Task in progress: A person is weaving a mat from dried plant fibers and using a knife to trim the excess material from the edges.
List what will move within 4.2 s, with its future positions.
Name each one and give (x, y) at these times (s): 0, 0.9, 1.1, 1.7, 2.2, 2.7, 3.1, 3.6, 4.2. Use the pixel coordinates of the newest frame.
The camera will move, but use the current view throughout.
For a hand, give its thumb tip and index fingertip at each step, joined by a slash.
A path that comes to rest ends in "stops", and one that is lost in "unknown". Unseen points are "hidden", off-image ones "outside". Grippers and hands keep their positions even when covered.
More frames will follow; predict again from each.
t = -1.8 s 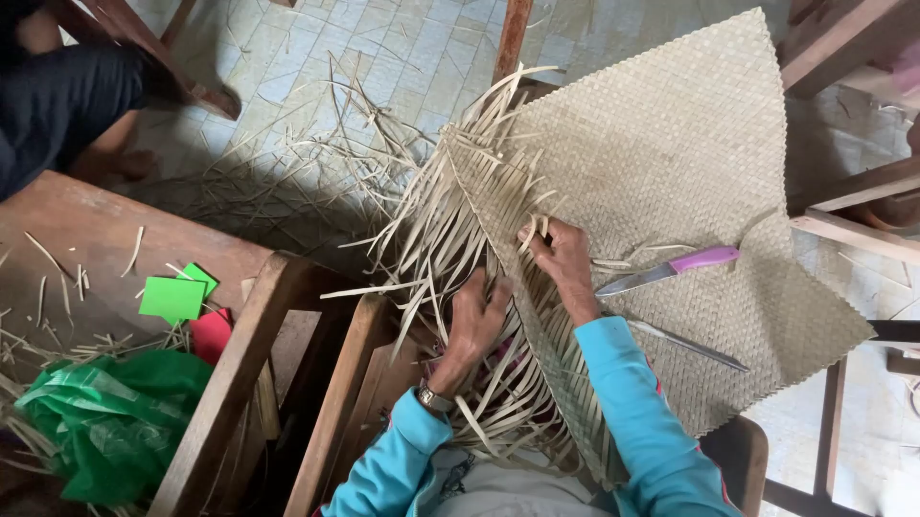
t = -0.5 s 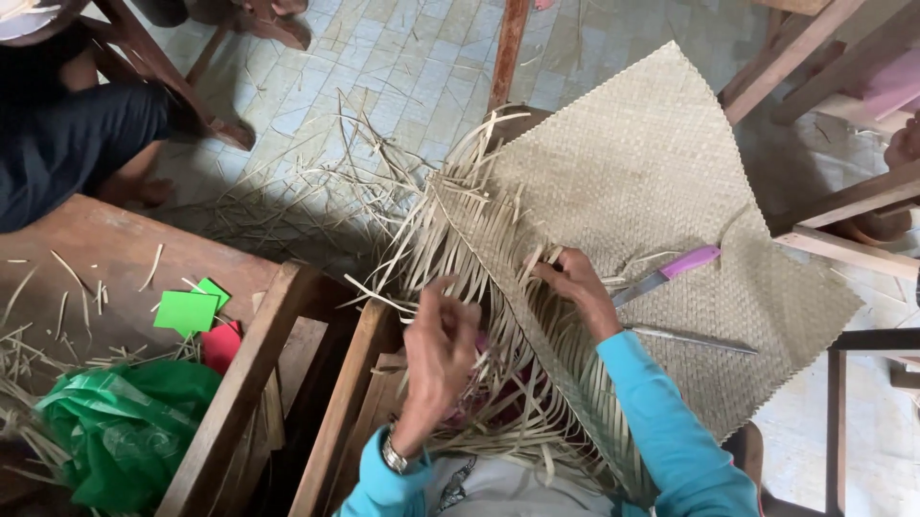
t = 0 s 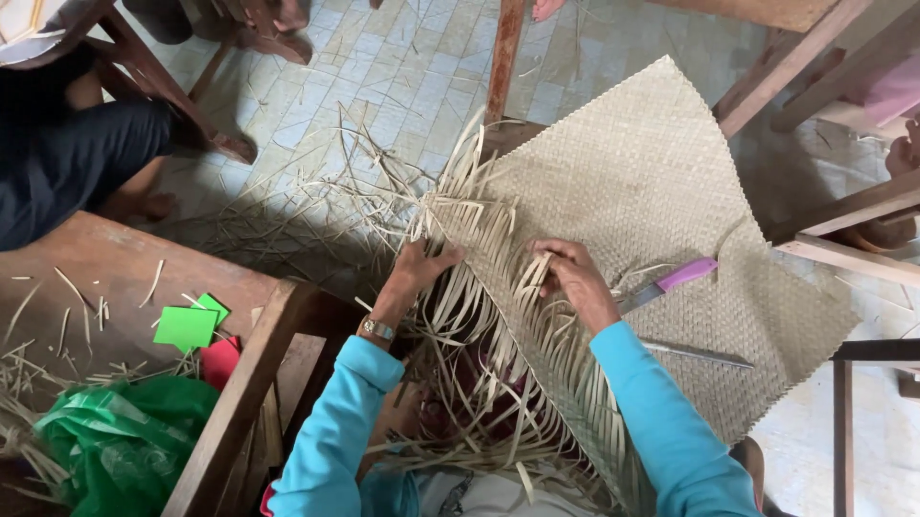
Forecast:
woven straw mat with loose fringe: (611, 269) (602, 252) (604, 252) (601, 247) (594, 246) stops
left hand: (465, 248)/(427, 241) (496, 305)/(446, 293) (501, 316)/(498, 311) (494, 323)/(502, 323) (494, 327)/(492, 344) (490, 325)/(489, 340) (499, 317)/(497, 331) (506, 297)/(504, 305) (487, 331)/(493, 337)
right hand: (536, 252)/(530, 251) (527, 281)/(515, 277) (512, 286)/(501, 277) (502, 282)/(498, 277) (506, 273)/(500, 270) (516, 267)/(505, 260) (525, 267)/(508, 254) (513, 256)/(507, 248) (500, 272)/(500, 269)

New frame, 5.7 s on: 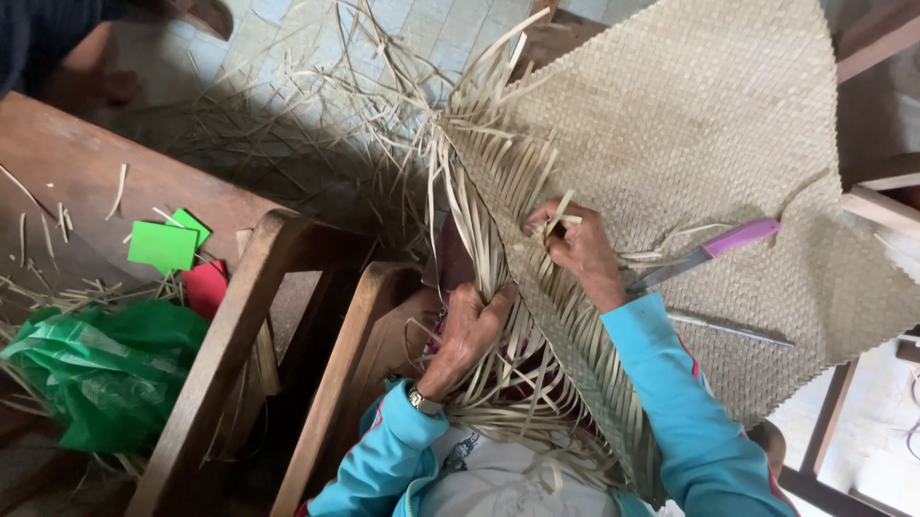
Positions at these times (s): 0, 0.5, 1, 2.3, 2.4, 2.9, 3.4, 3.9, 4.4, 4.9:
left hand: (507, 292)/(504, 315) (504, 295)/(500, 323) (529, 275)/(517, 299) (502, 295)/(500, 313) (504, 294)/(502, 314) (525, 258)/(513, 263) (521, 271)/(517, 279) (506, 278)/(503, 290) stops
right hand: (546, 241)/(525, 220) (542, 235)/(525, 221) (581, 230)/(551, 200) (530, 204)/(527, 204) (533, 209)/(528, 207) (580, 211)/(562, 208) (527, 217)/(525, 213) (523, 207)/(529, 207) (566, 216)/(547, 192) (537, 223)/(522, 211)

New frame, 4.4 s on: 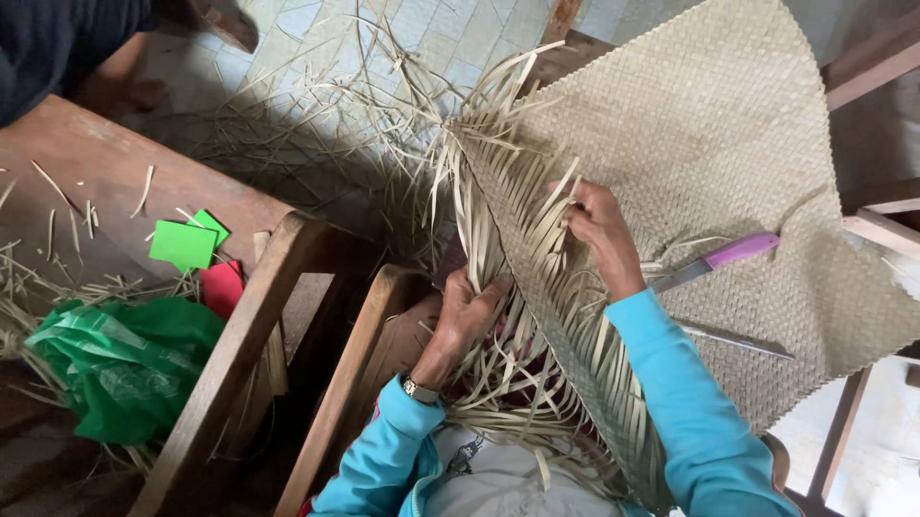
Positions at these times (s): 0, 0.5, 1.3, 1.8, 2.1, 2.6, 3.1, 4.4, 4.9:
left hand: (505, 277)/(503, 292) (503, 276)/(499, 292) (505, 278)/(497, 296) (512, 253)/(496, 265) (506, 261)/(494, 269) (514, 254)/(500, 263) (517, 251)/(502, 258) (498, 264)/(492, 283) (512, 247)/(502, 256)
right hand: (568, 221)/(550, 198) (540, 227)/(526, 214) (545, 198)/(535, 201) (539, 192)/(538, 192) (538, 194)/(544, 200) (566, 209)/(558, 192) (553, 208)/(534, 193) (527, 212)/(529, 212) (549, 202)/(540, 196)

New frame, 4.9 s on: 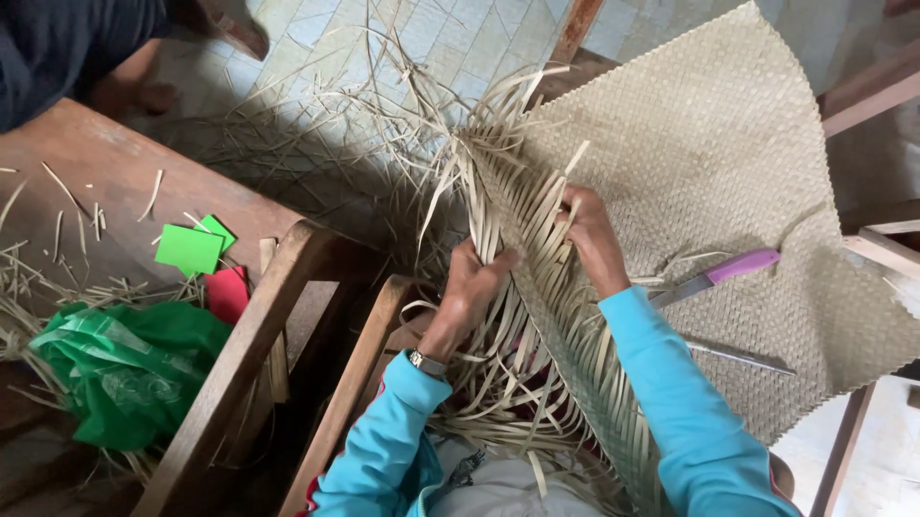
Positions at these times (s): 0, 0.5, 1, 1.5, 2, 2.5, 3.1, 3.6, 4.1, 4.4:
left hand: (518, 257)/(508, 266) (503, 271)/(493, 287) (501, 265)/(497, 288) (503, 270)/(497, 295) (521, 247)/(503, 261) (512, 261)/(502, 288) (502, 265)/(499, 295) (498, 261)/(489, 282) stops
right hand: (554, 214)/(544, 207) (519, 201)/(519, 199) (527, 209)/(530, 215) (543, 213)/(546, 214) (540, 203)/(533, 199) (524, 210)/(525, 216) (523, 208)/(527, 210) (534, 213)/(521, 207) (534, 211)/(525, 194) (525, 211)/(530, 201)

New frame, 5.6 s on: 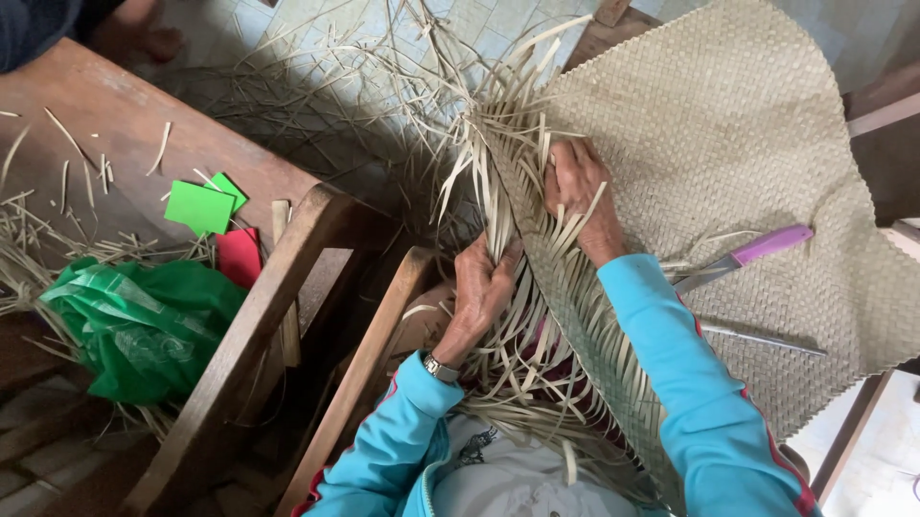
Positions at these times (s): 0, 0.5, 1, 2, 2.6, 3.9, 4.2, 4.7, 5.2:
left hand: (516, 237)/(510, 259) (511, 256)/(494, 238) (511, 225)/(503, 243) (511, 243)/(511, 264) (513, 248)/(511, 270) (512, 258)/(511, 269) (513, 255)/(511, 271) (509, 256)/(511, 270) (504, 231)/(504, 237)
right hand: (552, 165)/(552, 164) (688, 398)/(655, 311) unknown

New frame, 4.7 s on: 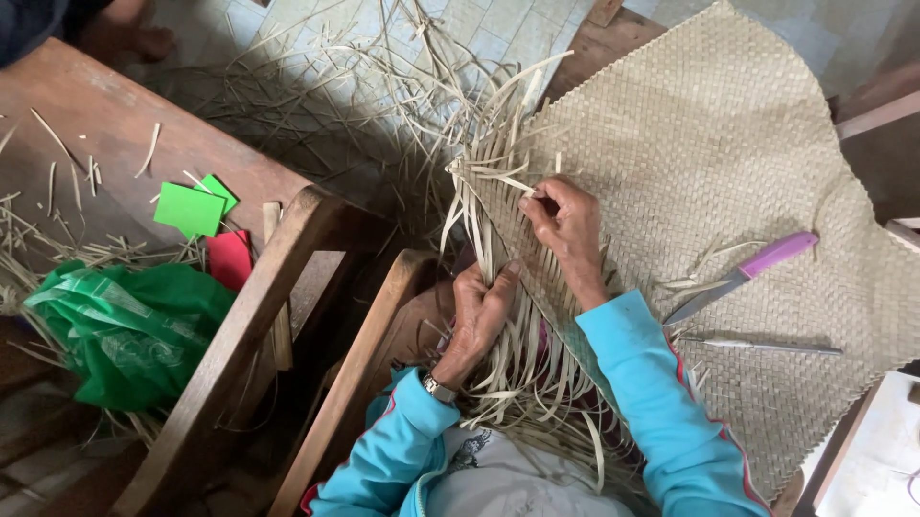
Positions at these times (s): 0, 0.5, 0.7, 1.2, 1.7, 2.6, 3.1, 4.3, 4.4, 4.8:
left hand: (514, 268)/(515, 281) (512, 244)/(512, 250) (515, 241)/(516, 246) (522, 256)/(523, 261) (509, 260)/(507, 289) (497, 247)/(505, 251) (507, 247)/(505, 262) (494, 244)/(493, 238) (497, 243)/(496, 239) (493, 230)/(500, 221)
right hand: (524, 195)/(534, 205) (548, 198)/(537, 196) (541, 190)/(531, 183) (526, 202)/(531, 207) (528, 192)/(524, 193) (517, 201)/(521, 201) (523, 195)/(526, 200) (532, 188)/(532, 189) (536, 184)/(529, 184) (528, 168)/(516, 160)

